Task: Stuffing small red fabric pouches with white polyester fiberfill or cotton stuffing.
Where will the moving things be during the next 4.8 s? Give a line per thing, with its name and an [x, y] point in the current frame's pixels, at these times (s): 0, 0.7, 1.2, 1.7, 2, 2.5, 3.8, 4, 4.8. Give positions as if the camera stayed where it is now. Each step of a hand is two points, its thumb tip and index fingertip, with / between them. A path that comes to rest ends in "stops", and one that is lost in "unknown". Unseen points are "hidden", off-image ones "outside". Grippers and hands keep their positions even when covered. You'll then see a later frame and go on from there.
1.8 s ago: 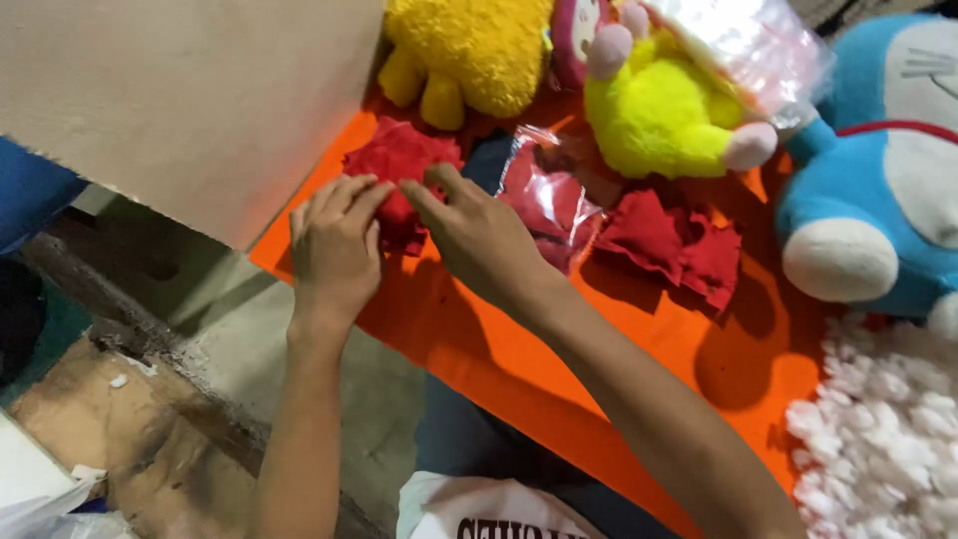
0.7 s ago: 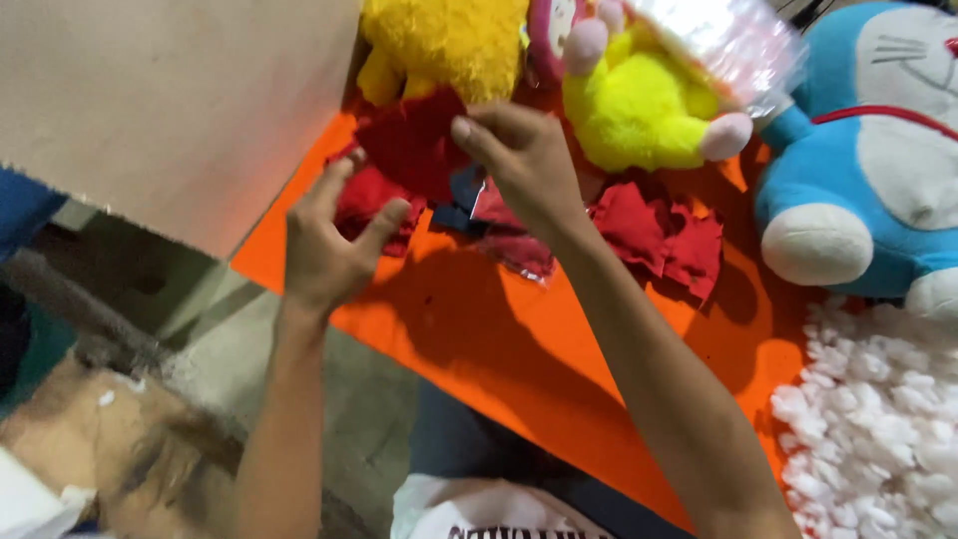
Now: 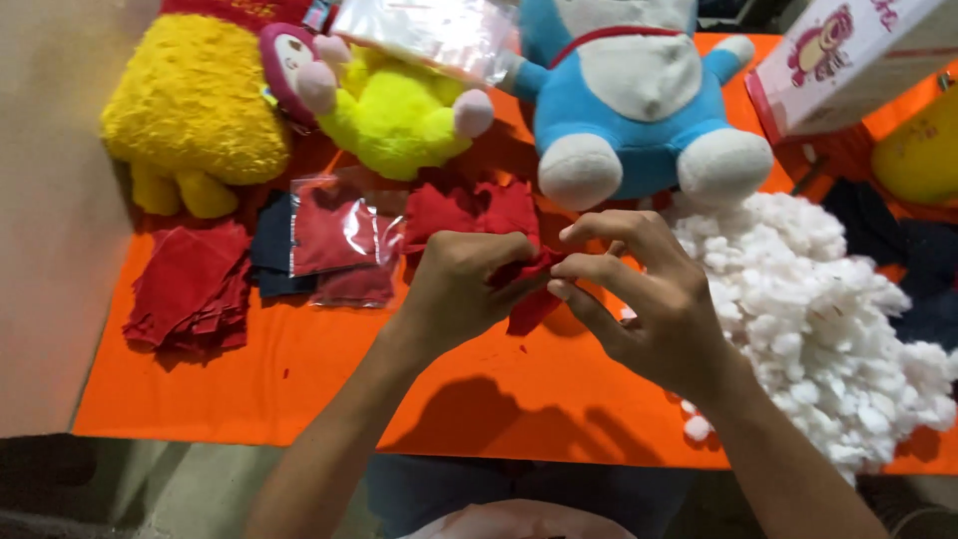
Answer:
red fabric pouch: [530, 290] [596, 287] [605, 291] [594, 289] [606, 295] [593, 294] [588, 319] [584, 320] [605, 261]
left hand: [555, 271]/[524, 272] [597, 261]/[611, 261] [598, 264]/[621, 257] [586, 262]/[606, 248] [590, 268]/[610, 255] [574, 257]/[595, 255] [588, 287]/[593, 282] [578, 287]/[586, 282] [588, 282]/[578, 207]
right hand: [554, 282]/[561, 275] [614, 280]/[615, 275] [611, 290]/[604, 281] [609, 297]/[578, 293] [619, 296]/[600, 287] [580, 312]/[579, 296] [575, 334]/[581, 341] [585, 321]/[583, 324] [627, 289]/[631, 312]

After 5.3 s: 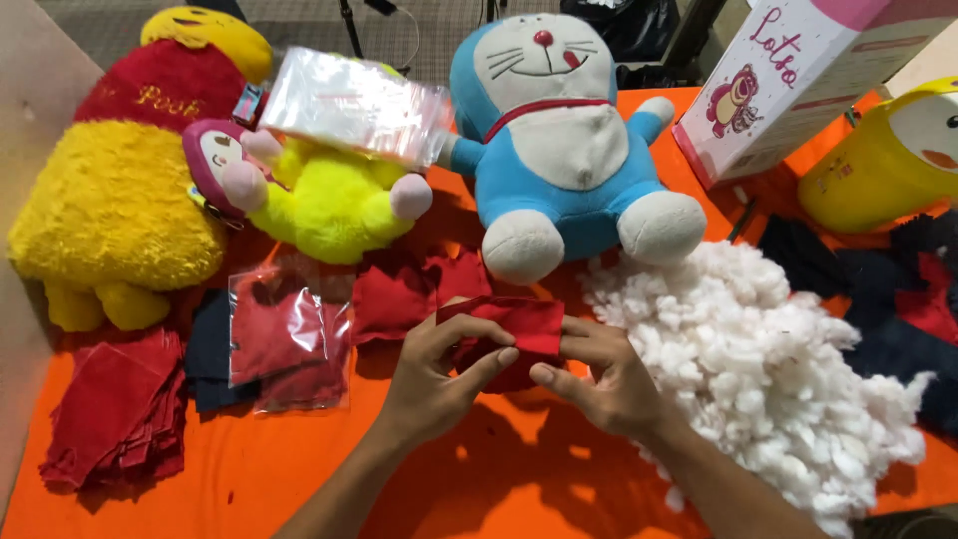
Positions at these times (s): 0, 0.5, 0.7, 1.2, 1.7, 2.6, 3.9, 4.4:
left hand: [515, 354]/[515, 339] [520, 352]/[522, 339] [504, 334]/[505, 322] [517, 348]/[519, 336] [515, 349]/[518, 339] [502, 334]/[505, 324] [508, 341]/[511, 332] [502, 333]/[507, 326]
right hand: [530, 366]/[515, 355] [532, 348]/[524, 358] [544, 357]/[536, 326] [604, 355]/[584, 342] [606, 363]/[590, 345] [599, 326]/[604, 323] [579, 318]/[576, 318] [590, 305]/[580, 292]

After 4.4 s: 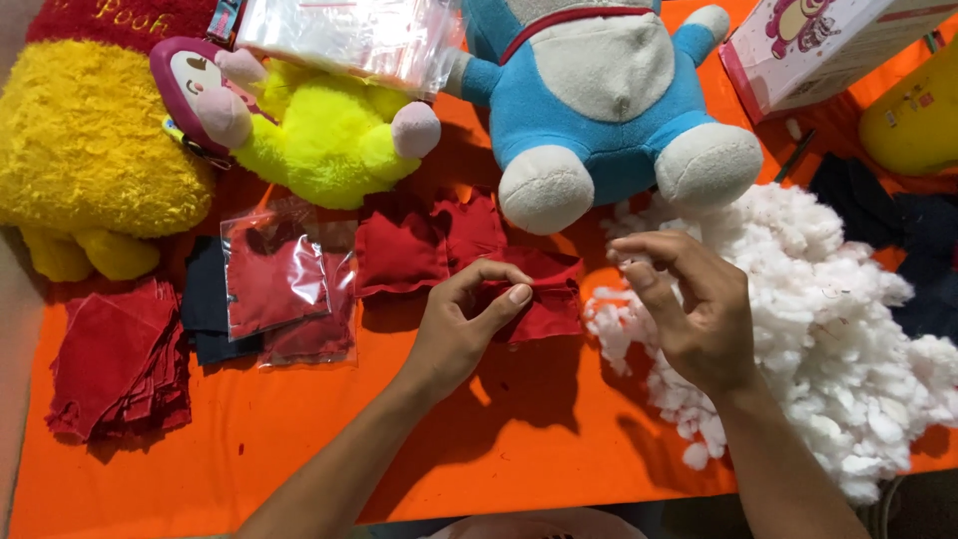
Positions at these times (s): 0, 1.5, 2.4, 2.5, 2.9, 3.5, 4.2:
red fabric pouch: [531, 295] [544, 303] [542, 309] [542, 314] [543, 314] [548, 313] [566, 317]
left hand: [524, 288]/[529, 280] [554, 316]/[554, 276] [560, 327]/[557, 281] [562, 334]/[563, 289] [558, 334]/[562, 275] [564, 354]/[578, 280] [565, 358]/[584, 296]
right hand: [627, 258]/[615, 243] [578, 310]/[590, 327] [567, 354]/[553, 326] [557, 370]/[543, 342] [560, 366]/[546, 354] [568, 363]/[558, 365] [569, 377]/[576, 378]

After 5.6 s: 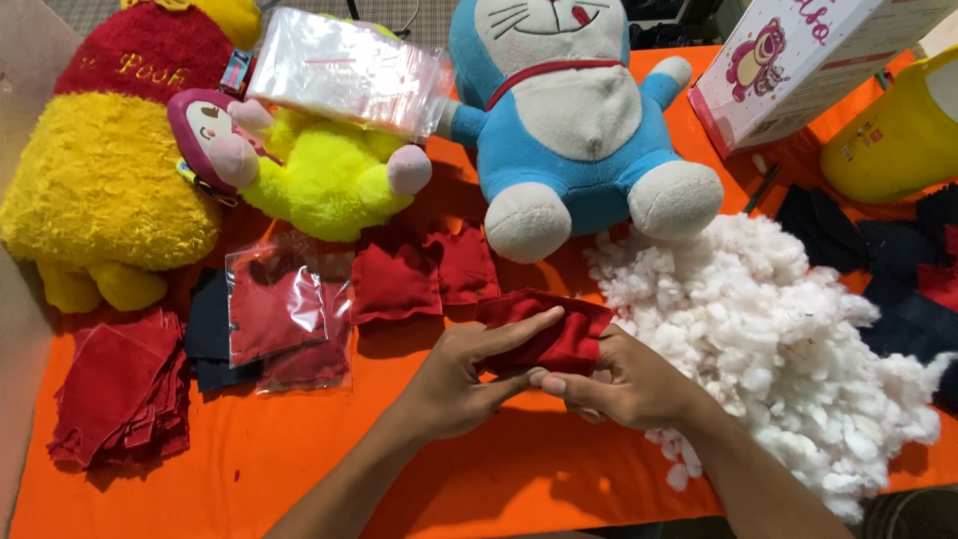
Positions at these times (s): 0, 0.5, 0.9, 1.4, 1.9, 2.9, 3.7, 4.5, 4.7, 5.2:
red fabric pouch: [545, 332] [561, 315] [562, 327] [557, 320] [558, 322] [548, 319] [537, 345] [526, 342] stops
left hand: [549, 377]/[561, 310] [521, 350]/[541, 313] [531, 363]/[546, 314] [530, 357]/[544, 311] [538, 356]/[554, 308] [531, 348]/[552, 317] [537, 346]/[547, 332] [523, 337]/[524, 329] [525, 340]/[525, 331] [527, 345]/[527, 340]
right hand: [546, 386]/[575, 407] [542, 357]/[576, 386] [551, 378]/[585, 402] [536, 352]/[568, 376] [557, 353]/[581, 381] [555, 345]/[588, 377] [569, 382]/[571, 388] [619, 353]/[604, 333] [619, 345]/[607, 337] [634, 348]/[606, 329]

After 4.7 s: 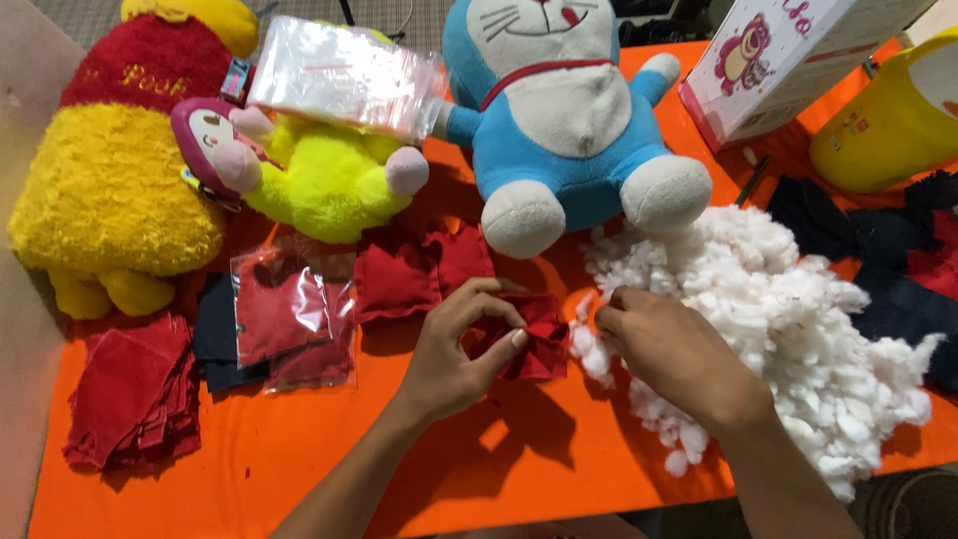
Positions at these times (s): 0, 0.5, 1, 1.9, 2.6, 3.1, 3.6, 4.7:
red fabric pouch: [525, 335] [523, 341] [523, 340] [515, 328] [562, 389] [575, 362] [583, 363] [524, 323]
left hand: [521, 334]/[521, 325] [523, 339]/[523, 334] [522, 339]/[522, 334] [512, 326]/[509, 322] [559, 385]/[561, 379] [568, 355]/[570, 346] [578, 354]/[582, 348] [517, 318]/[519, 313]
right hand: [613, 338]/[602, 331] [628, 341]/[602, 323] [619, 323]/[613, 313] [614, 319]/[609, 313] [598, 335]/[585, 317] [570, 328]/[552, 319] [622, 267]/[600, 256] [597, 279]/[595, 272]

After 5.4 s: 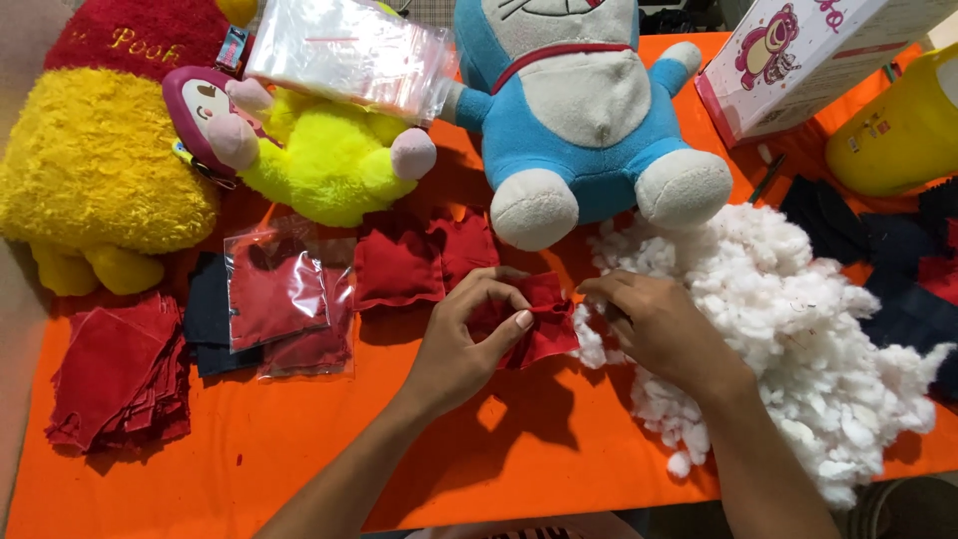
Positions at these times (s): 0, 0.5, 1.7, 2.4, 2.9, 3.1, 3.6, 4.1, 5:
red fabric pouch: [530, 319] [528, 316] [525, 315] [524, 316] [521, 311] [521, 313] [516, 307] [519, 303] [543, 345]
left hand: [525, 316]/[525, 310] [523, 315]/[523, 309] [521, 312]/[521, 307] [521, 313]/[520, 309] [520, 308]/[517, 303] [520, 309]/[520, 305] [516, 304]/[513, 300] [514, 301]/[513, 293] [554, 344]/[553, 303]
right hand: [604, 306]/[579, 292] [612, 304]/[601, 317] [619, 277]/[614, 254] [609, 270]/[598, 254] [602, 271]/[588, 256] [598, 273]/[583, 254] [617, 281]/[585, 269] [593, 304]/[579, 296] [589, 308]/[576, 284]

